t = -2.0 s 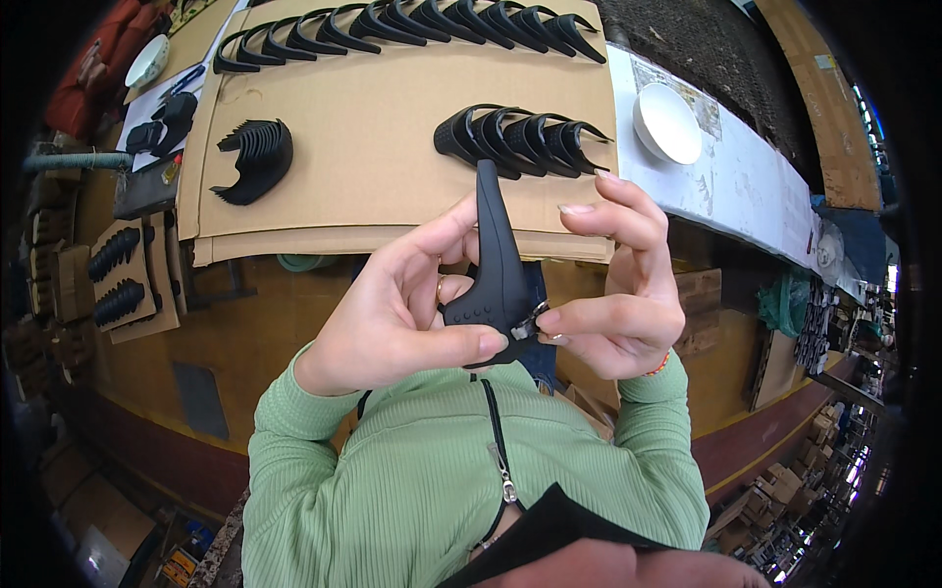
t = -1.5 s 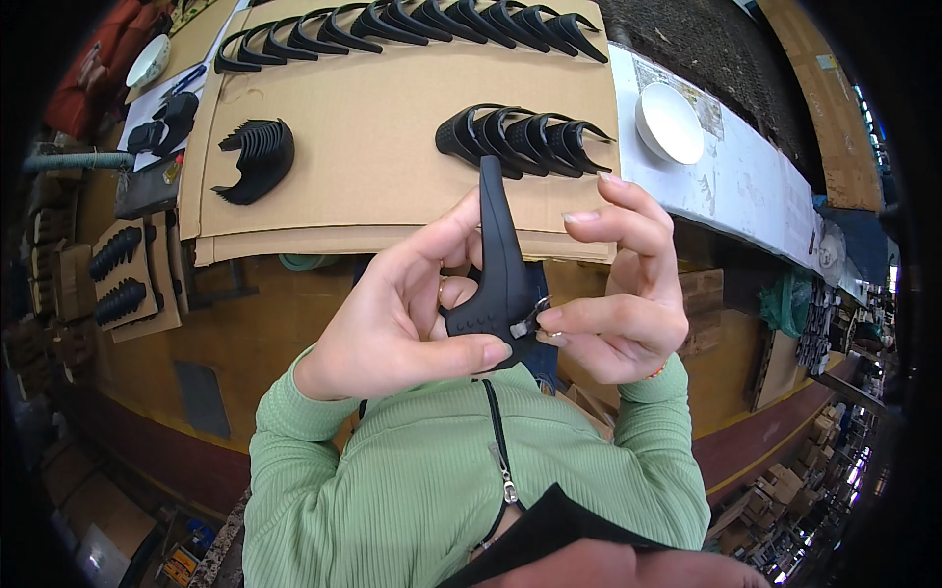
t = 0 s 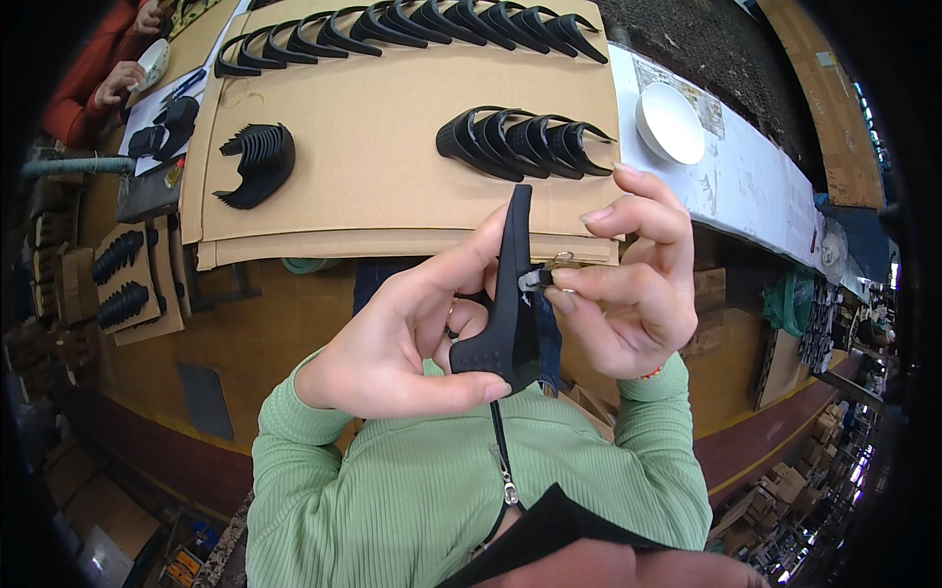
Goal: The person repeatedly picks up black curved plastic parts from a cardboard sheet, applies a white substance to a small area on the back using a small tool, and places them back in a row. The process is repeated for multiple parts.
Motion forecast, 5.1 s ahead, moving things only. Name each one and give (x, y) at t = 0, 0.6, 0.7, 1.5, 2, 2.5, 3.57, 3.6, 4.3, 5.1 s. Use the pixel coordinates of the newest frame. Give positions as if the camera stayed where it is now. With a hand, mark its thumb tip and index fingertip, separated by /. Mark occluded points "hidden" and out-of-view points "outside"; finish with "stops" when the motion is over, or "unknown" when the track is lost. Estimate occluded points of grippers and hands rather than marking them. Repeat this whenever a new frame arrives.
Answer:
binder clip with sponge applicator: (539, 278) (551, 256) (554, 251) (542, 332) (589, 200) (568, 270) (531, 260) (531, 261) (528, 274) (520, 299)
black curved plastic part: (508, 320) (517, 337) (518, 339) (499, 277) (520, 323) (506, 249) (492, 249) (492, 250) (490, 244) (480, 227)
left hand: (500, 384)/(509, 210) (493, 404)/(522, 230) (491, 406)/(523, 234) (488, 345)/(491, 186) (479, 394)/(525, 251) (478, 262)/(508, 254) (495, 296)/(509, 283) (494, 295)/(508, 283) (488, 279)/(514, 264) (478, 261)/(500, 253)
right hand: (553, 289)/(569, 281) (565, 267)/(581, 260) (568, 260)/(581, 256) (554, 337)/(566, 320) (596, 214)/(608, 200) (581, 280)/(596, 258) (548, 274)/(558, 250) (547, 275)/(558, 252) (550, 287)/(556, 264) (548, 313)/(550, 293)

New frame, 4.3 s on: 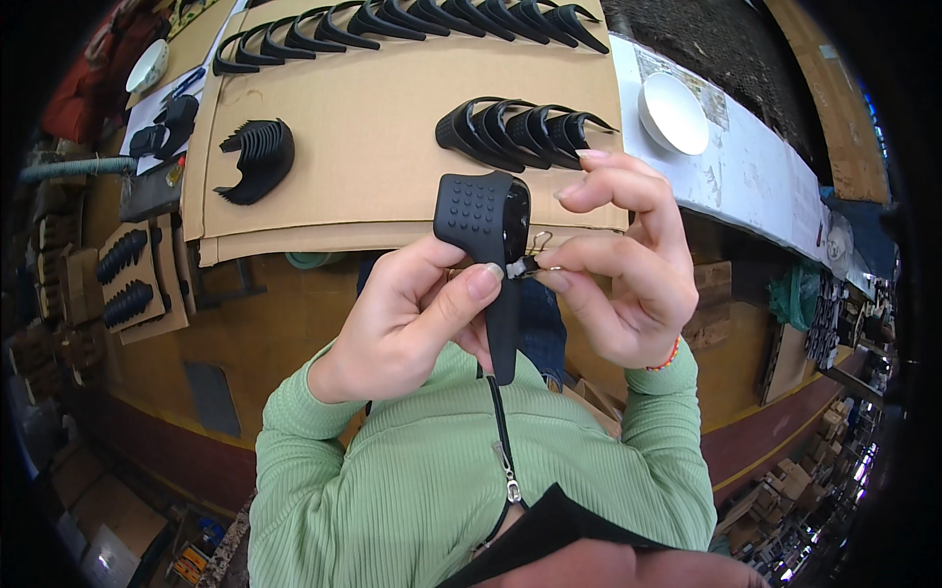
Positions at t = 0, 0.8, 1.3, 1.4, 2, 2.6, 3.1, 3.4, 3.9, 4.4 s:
binder clip with sponge applicator: (527, 265) (519, 291) (519, 305) (519, 309) (519, 321) (560, 295) (513, 265) (481, 359) (551, 254) (589, 219)
black curved plastic part: (489, 235) (477, 218) (473, 210) (473, 209) (469, 203) (468, 193) (473, 200) (423, 162) (399, 116) (414, 136)
left hand: (486, 270)/(514, 255) (475, 252)/(499, 243) (477, 246)/(495, 246) (479, 244)/(495, 246) (473, 232)/(492, 241) (455, 220)/(482, 218) (440, 224)/(476, 227) (398, 192)/(431, 179) (385, 129)/(400, 119) (391, 144)/(394, 134)
right hand: (550, 278)/(556, 255) (548, 304)/(549, 284) (548, 320)/(551, 301) (548, 323)/(551, 304) (550, 337)/(544, 327) (567, 306)/(575, 296) (521, 273)/(533, 259) (510, 362)/(501, 358) (560, 261)/(568, 249) (597, 227)/(607, 216)

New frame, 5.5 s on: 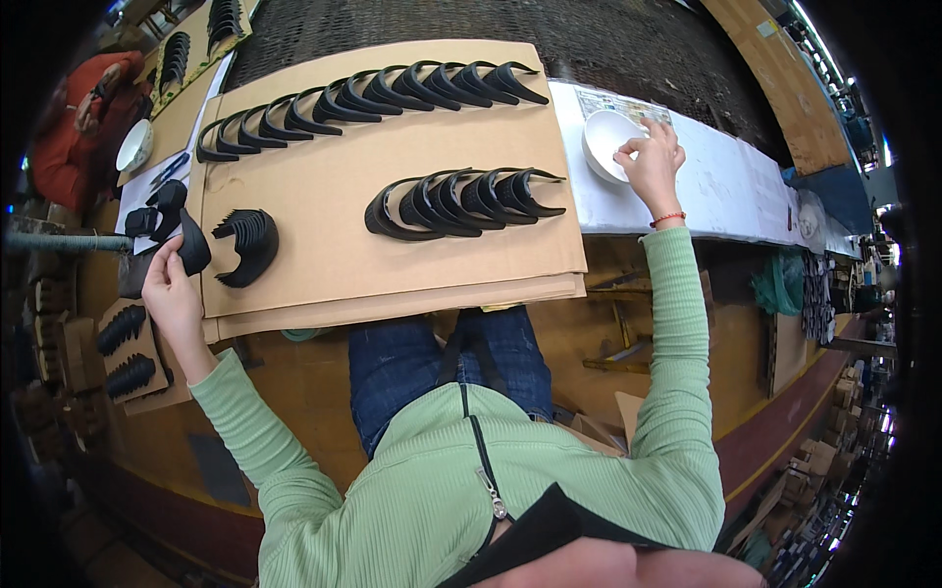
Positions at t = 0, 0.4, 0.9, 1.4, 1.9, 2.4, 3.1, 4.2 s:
binder clip with sponge applicator: (621, 157) (627, 150) (650, 145) (654, 150) (653, 152) (651, 166) (496, 384) (489, 379)
black curved plastic part: (191, 244) (206, 243) (346, 165) (326, 181) (323, 159) (422, 282) (460, 353) (458, 348)
left hand: (172, 251)/(177, 236) (178, 257)/(182, 230) (316, 223)/(306, 189) (319, 202)/(326, 177) (334, 186)/(324, 170) (412, 328)/(425, 266) (461, 387)/(465, 284) (464, 396)/(447, 268)
right hand: (622, 158)/(625, 156) (631, 151)/(635, 150) (658, 144)/(661, 139) (663, 149)/(665, 145) (661, 149)/(663, 145) (662, 169)/(659, 163) (508, 397)/(508, 383) (504, 386)/(501, 378)

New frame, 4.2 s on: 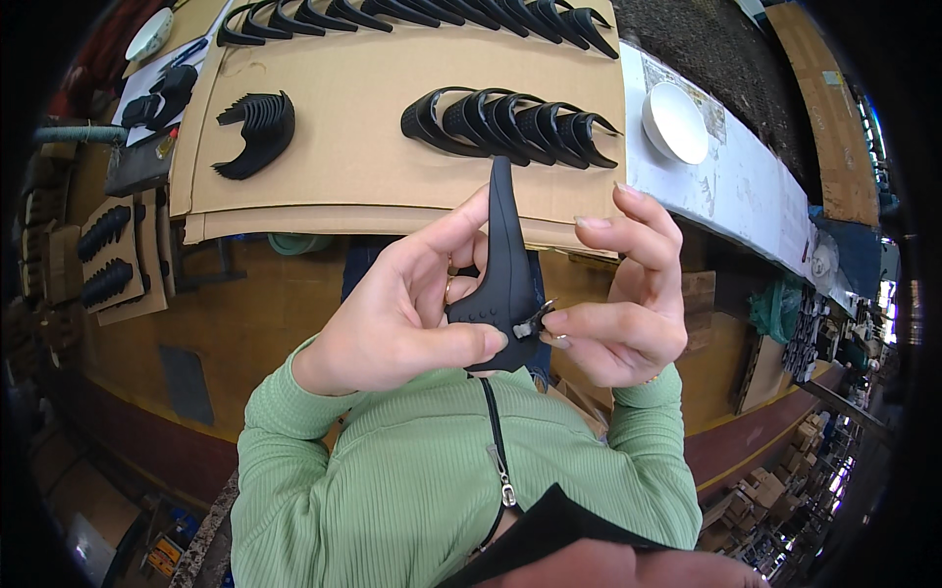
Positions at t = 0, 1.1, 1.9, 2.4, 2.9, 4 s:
binder clip with sponge applicator: (531, 323) (535, 292) (545, 264) (565, 236) (588, 287) (562, 267)
black curved plastic part: (503, 279) (504, 290) (512, 319) (516, 337) (506, 280) (501, 238)
left hand: (506, 339)/(504, 185) (504, 358)/(506, 189) (498, 380)/(523, 213) (486, 398)/(528, 229) (479, 347)/(500, 205) (473, 249)/(507, 238)
right hand: (545, 335)/(549, 325) (546, 302)/(561, 300) (557, 279)/(574, 274) (572, 250)/(592, 247) (586, 292)/(609, 274) (577, 278)/(595, 259)

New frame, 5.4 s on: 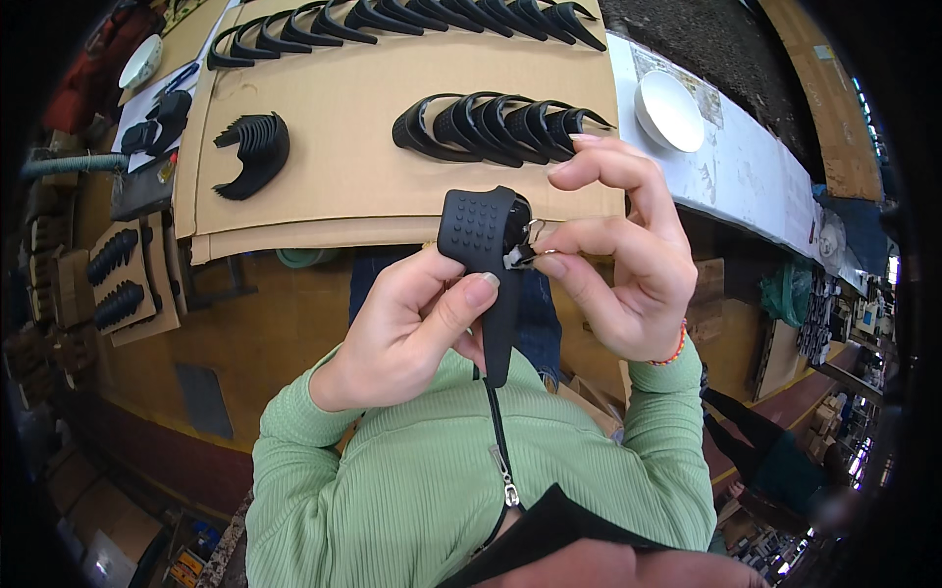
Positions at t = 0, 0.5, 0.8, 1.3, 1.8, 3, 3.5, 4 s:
binder clip with sponge applicator: (523, 253) (521, 266) (518, 275) (517, 291) (516, 308) (586, 224) (491, 326) (520, 284)
black curved plastic part: (486, 247) (484, 240) (482, 232) (476, 217) (475, 211) (479, 207) (443, 181) (348, 118)
left hand: (484, 277)/(499, 281) (476, 265)/(501, 269) (472, 255)/(497, 260) (470, 241)/(500, 240) (472, 236)/(494, 246) (451, 234)/(486, 224) (409, 205)/(454, 210) (333, 133)/(346, 116)
right hand: (548, 262)/(558, 243) (547, 279)/(555, 256) (546, 289)/(554, 266) (544, 306)/(551, 283) (544, 323)/(550, 302) (581, 249)/(593, 233) (513, 335)/(508, 328) (529, 296)/(532, 282)

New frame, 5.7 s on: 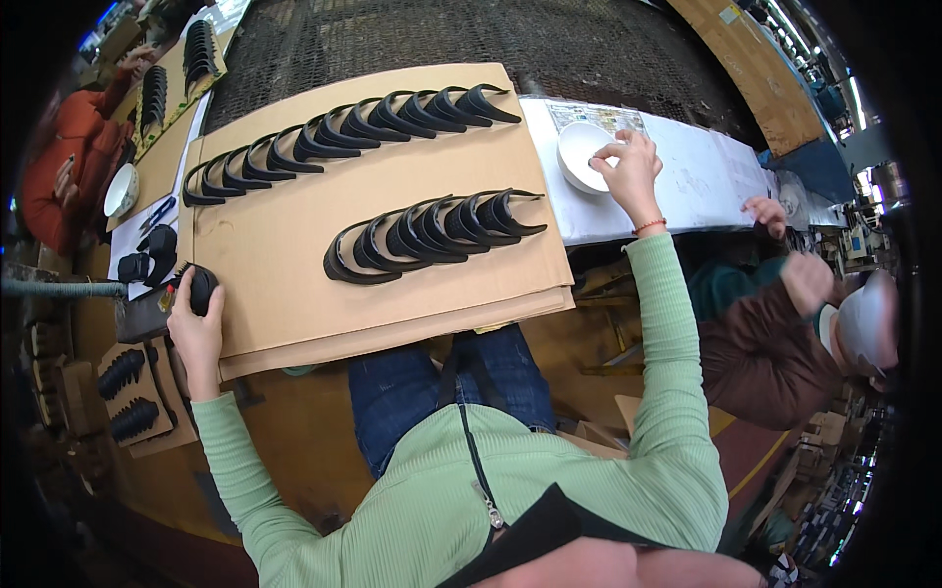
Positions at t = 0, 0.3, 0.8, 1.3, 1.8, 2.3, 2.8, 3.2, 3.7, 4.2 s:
binder clip with sponge applicator: (596, 163) (593, 163) (607, 149) (599, 227) (488, 397) (487, 397) (484, 397) (481, 393) (479, 383) (477, 367)
black curved plastic part: hidden (189, 282) (155, 284) (430, 338) (447, 366) (452, 366) (451, 365) (451, 366) (448, 368) (449, 375)
left hand: (208, 287)/(187, 265) (187, 289)/(173, 270) (161, 304)/(137, 283) (433, 391)/(424, 295) (458, 412)/(432, 288) (462, 412)/(436, 287) (465, 417)/(435, 286) (463, 421)/(430, 287) stops
right hand: (597, 164)/(600, 160) (594, 165)/(596, 162) (610, 149)/(613, 146) (605, 237)/(602, 225) (500, 403)/(498, 389) (502, 405)/(500, 390) (498, 401)/(499, 389) (497, 397)/(496, 387) (498, 385)/(498, 380) (493, 373)/(498, 364)

